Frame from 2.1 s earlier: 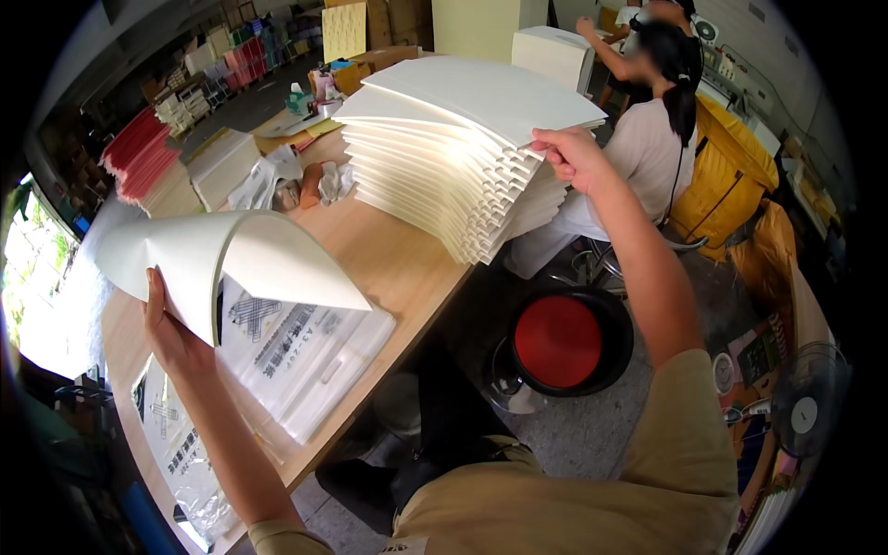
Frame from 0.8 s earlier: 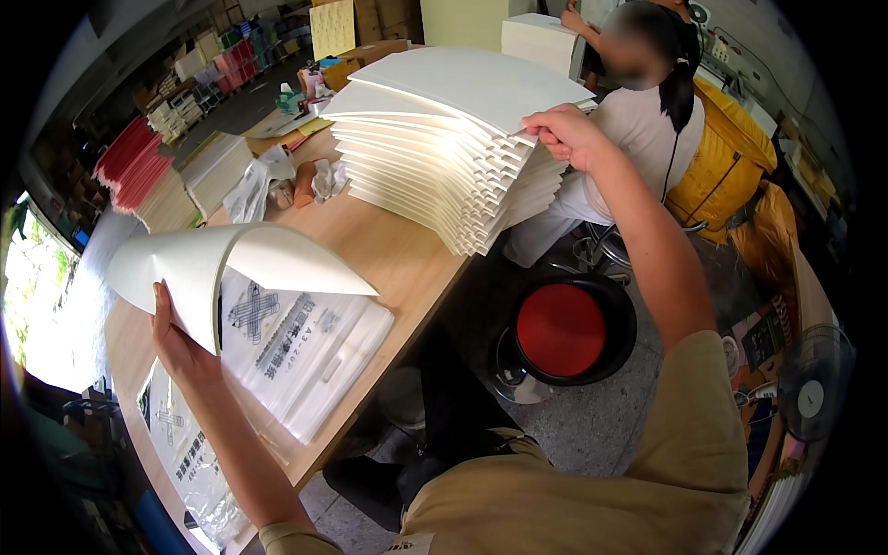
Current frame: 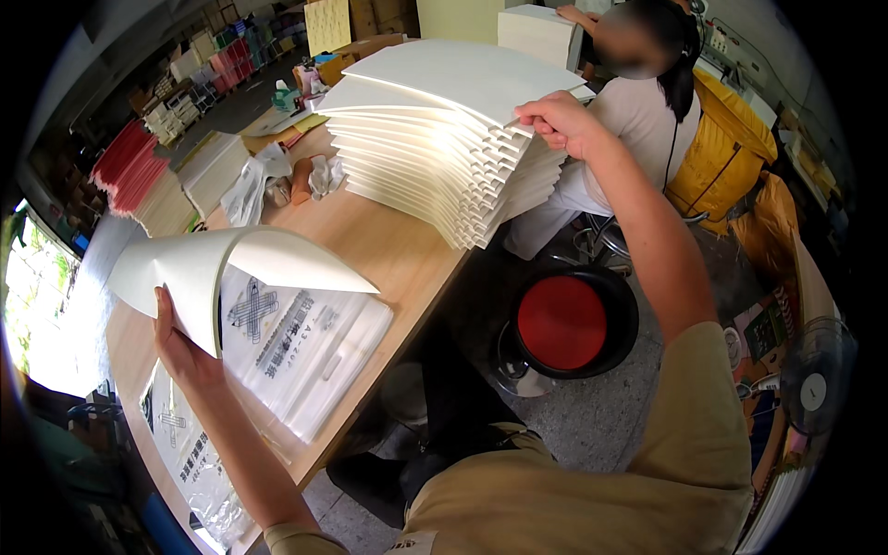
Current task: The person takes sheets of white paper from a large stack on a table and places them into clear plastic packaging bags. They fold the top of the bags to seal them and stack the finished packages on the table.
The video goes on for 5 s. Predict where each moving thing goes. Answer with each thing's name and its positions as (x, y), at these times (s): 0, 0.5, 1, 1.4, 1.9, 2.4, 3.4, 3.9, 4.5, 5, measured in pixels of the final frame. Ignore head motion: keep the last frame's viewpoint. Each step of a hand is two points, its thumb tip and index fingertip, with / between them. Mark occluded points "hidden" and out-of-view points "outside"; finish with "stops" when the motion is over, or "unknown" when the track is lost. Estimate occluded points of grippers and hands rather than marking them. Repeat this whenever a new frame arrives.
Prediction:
sheaf of white paper: (232, 255) (237, 267) (244, 303) (300, 366) (346, 360) (294, 306) (436, 348) (398, 367) (383, 384) (375, 373)
left hand: (159, 294)/(166, 274) (164, 296)/(174, 274) (187, 323)/(190, 308) (245, 446)/(226, 415) (287, 457)/(273, 439) (249, 389)/(241, 377) (293, 403)/(295, 396) (373, 432)/(377, 419) (371, 422)/(366, 412) (347, 419)/(345, 401)
right hand: (518, 109)/(527, 121) (538, 105)/(547, 136) (393, 241)/(349, 276) (473, 255)/(425, 278) (461, 304)/(445, 270) (386, 256)/(377, 234) (544, 341)/(532, 338) (500, 369)/(489, 368) (480, 287)/(464, 319) (445, 345)/(427, 322)

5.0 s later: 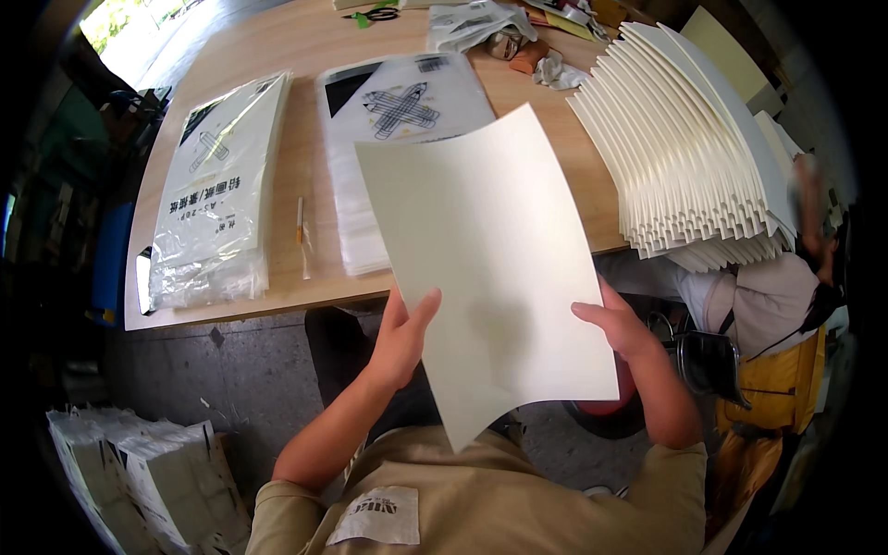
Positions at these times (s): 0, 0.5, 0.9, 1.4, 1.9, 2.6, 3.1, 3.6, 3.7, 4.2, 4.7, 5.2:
sheaf of white paper: (488, 271) (514, 258) (501, 249) (490, 266) (570, 292) (591, 315) (579, 317) (585, 303) (581, 303) (568, 301) (538, 308) (548, 312)
clear printed plastic bag: (407, 125) (407, 125) (407, 125) (407, 125) (407, 125) (407, 125) (427, 151) (423, 154) (420, 157) (409, 157) stops
left hand: (424, 289)/(429, 268) (459, 276)/(489, 242) (525, 281)/(495, 250) (520, 333)/(496, 287) (517, 343)/(511, 301) (406, 257)/(403, 253) (403, 253)/(402, 253) (406, 227)/(403, 226) (409, 232)/(412, 225) (440, 253)/(451, 199) (442, 236)/(446, 203) (458, 246)/(457, 209)
right hand: (573, 307)/(564, 271) (574, 313)/(572, 257) (525, 359)/(557, 266) (545, 362)/(553, 296) (592, 363)/(594, 323) (600, 377)/(599, 345) (592, 376)/(587, 345) (600, 369)/(599, 328) (597, 369)/(595, 329) (584, 368)/(587, 330) (562, 371)/(566, 339) (566, 371)/(571, 342)

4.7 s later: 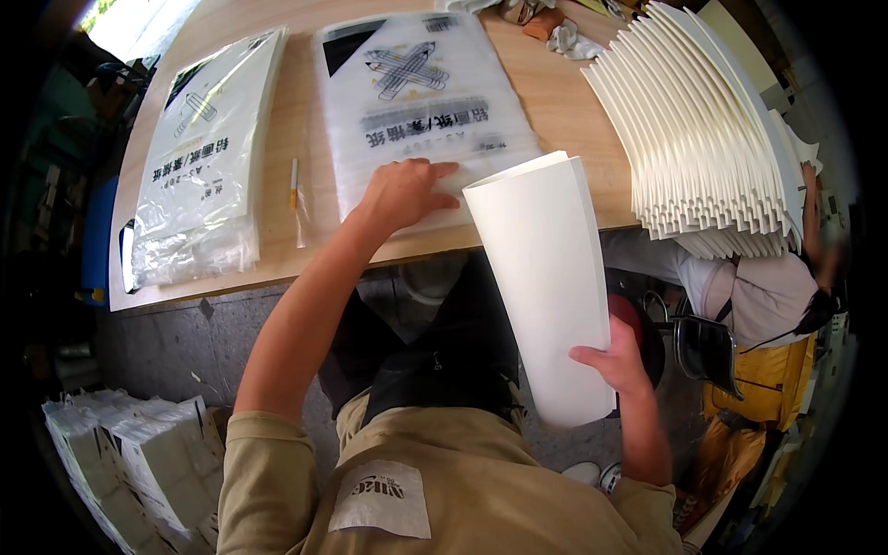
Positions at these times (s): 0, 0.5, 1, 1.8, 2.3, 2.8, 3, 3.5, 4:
sheaf of white paper: (548, 284) (558, 289) (542, 273) (554, 264) (548, 263) (598, 240) (598, 223) (585, 182) (610, 183)
clear printed plastic bag: (423, 115) (433, 115) (420, 107) (394, 83) (375, 80) (252, 52) stops
left hand: (448, 203)/(453, 168) (465, 214)/(465, 175) (464, 216)/(471, 154) (444, 195)/(462, 142) (452, 214)/(456, 146) (457, 205)/(459, 143) (440, 202)/(436, 145) (413, 214)/(401, 166) (469, 238)/(470, 184)
right hand: (571, 351)/(575, 318) (575, 351)/(580, 321) (564, 331)/(571, 299) (573, 332)/(586, 301) (569, 329)/(582, 298) (610, 295)/(621, 254) (613, 265)/(618, 238) (599, 199)/(594, 185) (623, 201)/(619, 184)

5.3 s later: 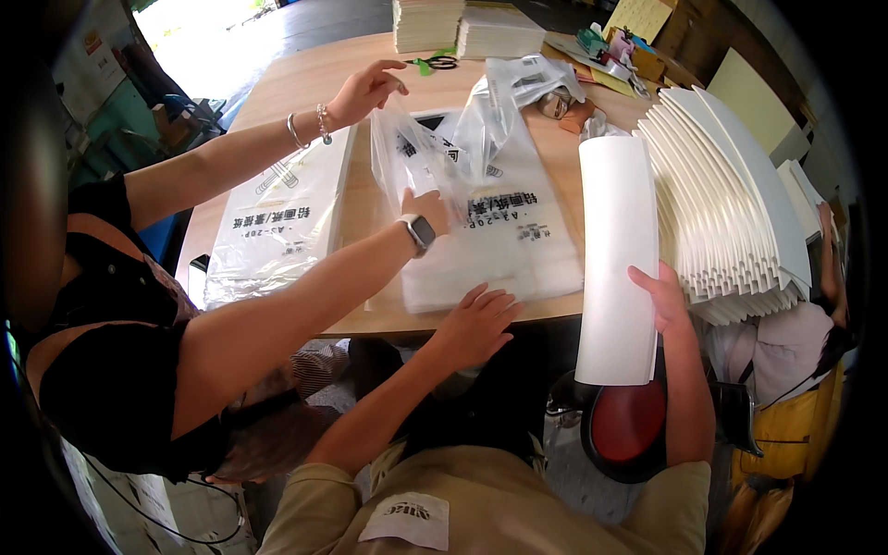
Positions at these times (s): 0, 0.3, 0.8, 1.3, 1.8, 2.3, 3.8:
sheaf of white paper: (619, 257) (622, 268) (638, 275) (615, 322) (572, 331) (575, 342) (563, 298)
clear printed plastic bag: (451, 146) (451, 146) (483, 192) (487, 206) (498, 212) (487, 220) (548, 237)
left hand: (507, 337)/(518, 305) (489, 345)/(502, 326) (410, 185)/(397, 171) (462, 229)/(458, 225) (495, 266)/(498, 256) (531, 316)/(537, 308) (575, 382)/(594, 368)
right hand: (631, 270)/(628, 258) (636, 284)/(633, 269) (651, 315)/(654, 290) (619, 401)/(635, 367) (590, 399)/(613, 367) (585, 381)/(603, 348) (583, 304)/(576, 292)

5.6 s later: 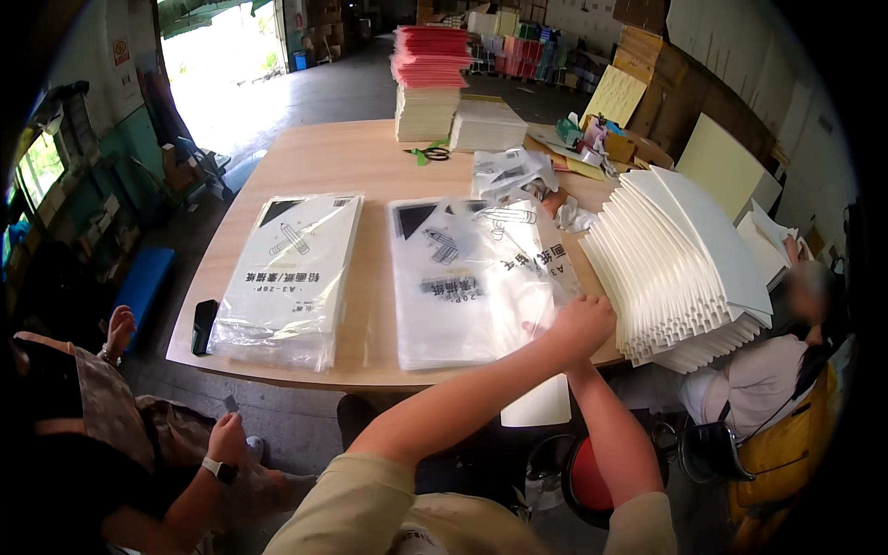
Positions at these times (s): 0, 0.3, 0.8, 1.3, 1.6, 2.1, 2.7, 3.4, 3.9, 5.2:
sheaf of white paper: (530, 312) (537, 315) (546, 331) (547, 311) (537, 307) (532, 318) (516, 306) (489, 312) (496, 319) (497, 324)
clear printed plastic bag: (527, 264) (541, 248) (554, 259) (557, 292) (544, 289) (540, 293) (518, 291) (490, 310) (495, 322) (497, 330)
left hand: (593, 332)/(598, 319) (496, 369)/(477, 298) (508, 325)/(496, 293) (486, 417)/(497, 409) (517, 425)/(497, 373) (503, 381)/(500, 372) (503, 396)/(503, 392) (451, 410)/(455, 389) (446, 415)/(457, 400) (500, 414)/(509, 405)
right hand: (522, 324)/(544, 308) (553, 321)/(555, 305) (565, 324)/(558, 313) (561, 299)/(561, 296) (537, 297)/(548, 280) (514, 297)/(525, 272) (500, 295)/(517, 293) (512, 333)/(528, 292) (491, 402)/(496, 371) (518, 406)/(509, 410)

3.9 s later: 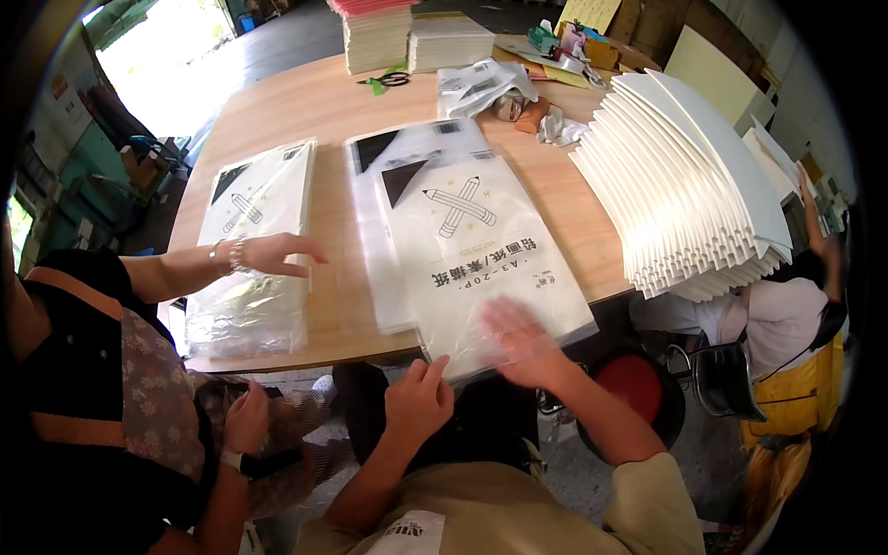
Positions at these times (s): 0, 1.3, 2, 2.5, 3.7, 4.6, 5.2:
sheaf of white paper: (479, 257) (481, 262) (472, 247) (470, 253) (463, 242) (246, 215) (241, 243)
clear printed plastic bag: (479, 259) (482, 268) (475, 260) (475, 268) (471, 255) (242, 226) (242, 256)
left hand: (437, 380)/(446, 361) (498, 370)/(507, 358) (503, 386)/(512, 371) (449, 403)/(450, 382) (447, 310)/(433, 287) (194, 283)/(189, 266) (209, 314)/(189, 294)
right hand: (487, 355)/(488, 317) (519, 354)/(509, 360) (517, 326)/(505, 336) (574, 372)/(570, 366) (563, 272)/(567, 259) (309, 203)/(314, 197) (286, 291)/(291, 242)

